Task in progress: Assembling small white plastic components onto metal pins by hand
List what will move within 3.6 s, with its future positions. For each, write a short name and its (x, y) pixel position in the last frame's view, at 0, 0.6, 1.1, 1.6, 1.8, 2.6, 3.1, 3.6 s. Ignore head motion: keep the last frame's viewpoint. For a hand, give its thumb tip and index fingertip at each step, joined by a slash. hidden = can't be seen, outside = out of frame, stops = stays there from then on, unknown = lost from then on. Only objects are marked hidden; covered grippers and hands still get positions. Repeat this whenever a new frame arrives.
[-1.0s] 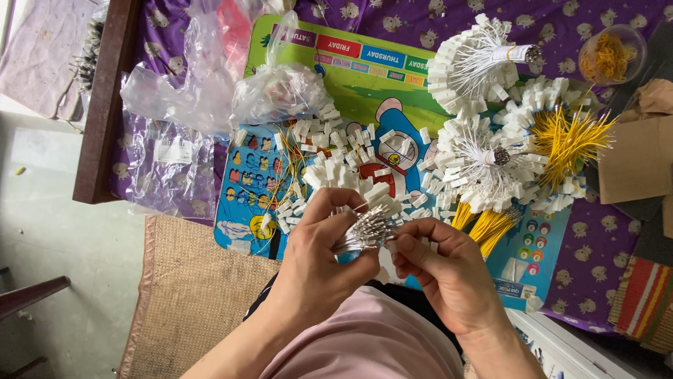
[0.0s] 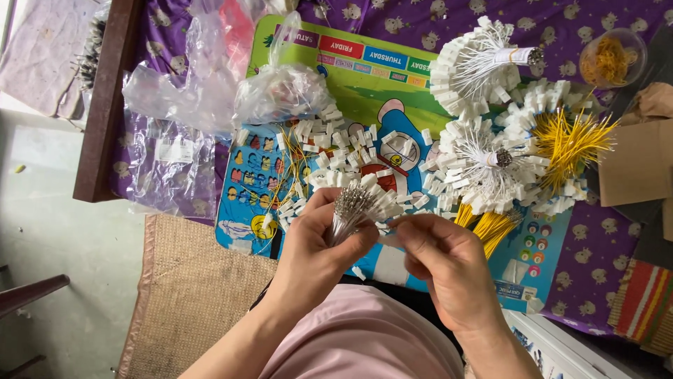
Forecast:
bundle of white wires with metal pins: (355, 208) (364, 226) (371, 233) (370, 232) (368, 233) (362, 215) (366, 226) (368, 231)
small white plastic connector: hidden (410, 239) (397, 244) (393, 242) (391, 241) (393, 230) hidden hidden
left hand: (372, 232)/(364, 241) (370, 251)/(371, 240) (369, 258)/(374, 233) (371, 254)/(380, 231) (375, 251)/(375, 241) (379, 236)/(378, 239) (377, 249)/(370, 256) (378, 252)/(371, 259)
right hand: (402, 231)/(395, 228) (414, 240)/(408, 229) (409, 243)/(407, 237) (405, 240)/(404, 239) (402, 241)/(403, 236) (408, 234)/(400, 228) (414, 247)/(410, 231) (408, 247)/(411, 235)

